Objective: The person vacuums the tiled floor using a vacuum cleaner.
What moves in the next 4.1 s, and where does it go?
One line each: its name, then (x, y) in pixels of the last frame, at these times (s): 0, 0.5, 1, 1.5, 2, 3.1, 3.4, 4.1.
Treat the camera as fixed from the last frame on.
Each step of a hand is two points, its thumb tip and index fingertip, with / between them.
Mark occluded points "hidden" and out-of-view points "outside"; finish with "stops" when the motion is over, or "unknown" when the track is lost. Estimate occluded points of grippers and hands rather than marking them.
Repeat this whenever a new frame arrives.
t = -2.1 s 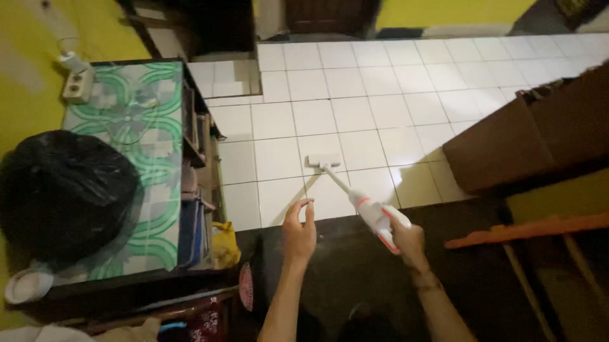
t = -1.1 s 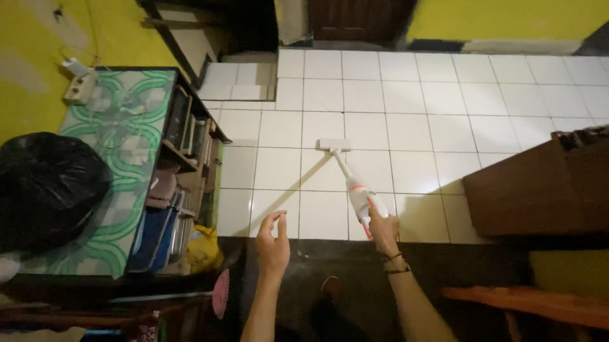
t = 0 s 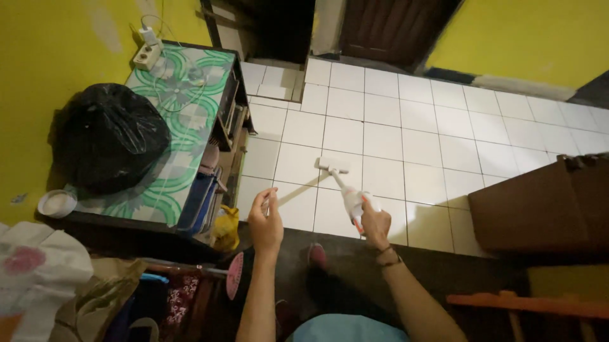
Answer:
white stick vacuum cleaner with orange trim: (350, 195) (352, 146) (358, 132) (379, 174) (381, 159) (374, 97) (355, 119) (351, 111)
left hand: (272, 193)/(275, 189) (271, 168)/(273, 168) (274, 153)/(277, 154) (288, 144)/(294, 144) (300, 147)/(305, 148) (296, 130)/(301, 134) (276, 130)/(283, 135) (273, 100)/(280, 103)
right hand: (365, 202)/(363, 215) (362, 156)/(365, 161) (373, 149)/(374, 162) (404, 192)/(401, 204) (404, 175)/(400, 184) (383, 113)/(382, 119) (372, 130)/(368, 138) (364, 123)/(361, 132)

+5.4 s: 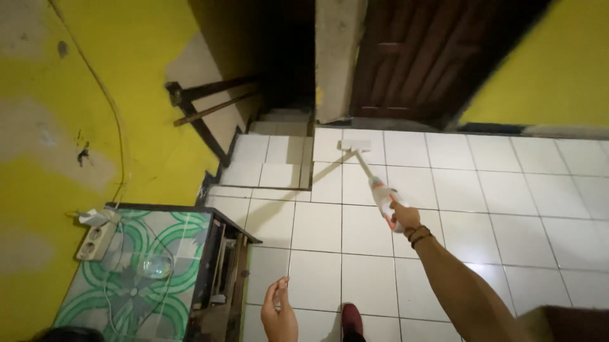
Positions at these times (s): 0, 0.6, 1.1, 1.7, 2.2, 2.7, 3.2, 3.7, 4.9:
white stick vacuum cleaner with orange trim: (377, 185) (398, 224) (393, 178) (403, 197) (387, 218) (390, 188) (388, 197) (378, 230) (396, 212)
left hand: (281, 283)/(287, 282) (290, 279)/(300, 273) (325, 233)/(329, 232) (356, 229)/(358, 227) (336, 234)/(341, 228) (336, 205)/(342, 207) (340, 201)/(346, 201) (313, 237)/(320, 233) (349, 186)/(351, 184)
right hand: (390, 203)/(392, 217) (415, 244)/(415, 257) (401, 205)/(401, 206) (414, 224)/(417, 236) (398, 243)/(400, 254) (397, 213)/(398, 222) (394, 224)/(396, 233) (382, 264)/(386, 267) (403, 251)/(407, 243)

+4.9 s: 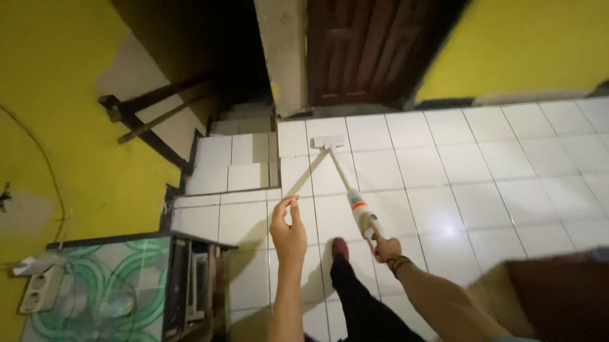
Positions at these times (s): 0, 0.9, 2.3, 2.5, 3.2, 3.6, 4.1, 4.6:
white stick vacuum cleaner with orange trim: (359, 205) (373, 191) (357, 139) (355, 138) (372, 138) (399, 142) (421, 138) (430, 135)
left hand: (293, 202)/(297, 198) (327, 215)/(330, 213) (342, 92)/(346, 99) (334, 78)/(340, 85) (329, 84)/(333, 89) (338, 94)/(341, 97) (380, 83)/(381, 86) (383, 79)/(385, 82)
right hand: (369, 243)/(372, 234) (382, 219)/(388, 221) (371, 166)/(373, 176) (370, 164)/(373, 174) (394, 161)/(400, 173) (422, 165)/(429, 172) (442, 160)/(448, 173) (449, 160)/(455, 168)

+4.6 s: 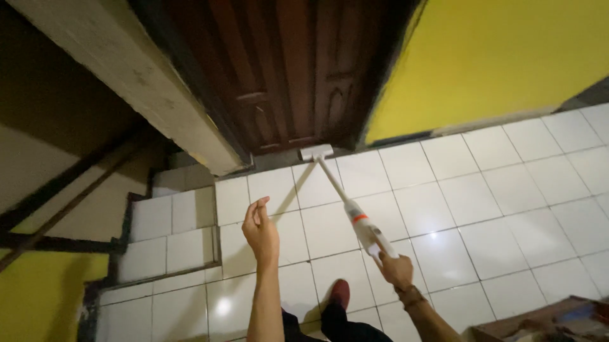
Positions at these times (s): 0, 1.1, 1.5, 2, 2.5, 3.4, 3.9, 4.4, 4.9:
white stick vacuum cleaner with orange trim: (359, 218) (374, 213) (380, 220) (373, 236) (360, 326) (364, 281) (376, 310) (345, 285) outside
left hand: (260, 201)/(268, 198) (280, 207)/(287, 204) (302, 212)/(308, 208) (283, 234)/(292, 230) outside/(198, 333) outside outside outside outside
right hand: (378, 256)/(387, 262) (395, 245)/(402, 258) (397, 260)/(399, 255) (394, 279)/(395, 290) outside (379, 332)/(376, 314) outside (359, 313)/(359, 317) outside

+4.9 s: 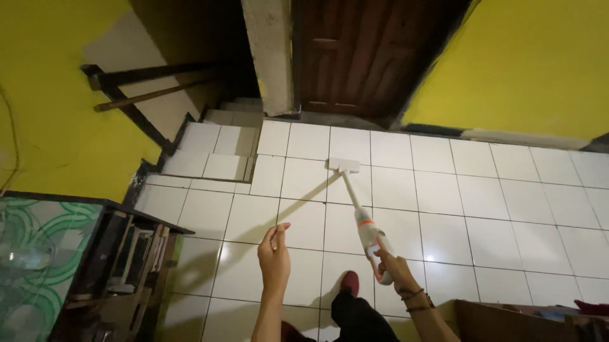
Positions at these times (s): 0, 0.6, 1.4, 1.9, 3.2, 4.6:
white stick vacuum cleaner with orange trim: (365, 222) (359, 178) (387, 219) (384, 183) (364, 221) (392, 223)
left hand: (280, 228)/(289, 228) (266, 225)/(275, 225) (253, 209)/(263, 209) (275, 210)/(282, 211) (249, 245)/(260, 241) (247, 286)/(257, 280)
right hand: (378, 252)/(379, 263) (370, 196)/(372, 206) (411, 247)/(409, 255) (398, 204)/(397, 216) (384, 246)/(379, 249) (403, 241)/(402, 247)

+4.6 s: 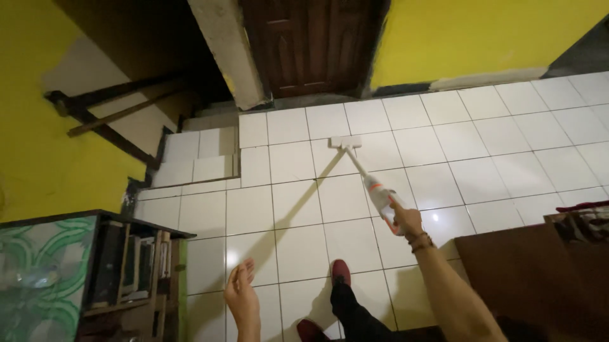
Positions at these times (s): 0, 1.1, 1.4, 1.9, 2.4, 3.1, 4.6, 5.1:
white stick vacuum cleaner with orange trim: (375, 187) (381, 182) (388, 185) (367, 194) (361, 240) (370, 290) (430, 253) (429, 284)
left hand: (240, 265)/(250, 260) (309, 226)/(318, 223) (314, 220)/(321, 216) (298, 281)/(305, 274) (287, 320)/(296, 312) outside/(295, 335) outside outside
right hand: (388, 202)/(389, 209) (397, 211)/(393, 196) (410, 198)/(406, 209) (377, 214)/(383, 214) (383, 264)/(381, 269) (399, 311)/(405, 333) (445, 270)/(445, 284) (453, 308)/(453, 316)

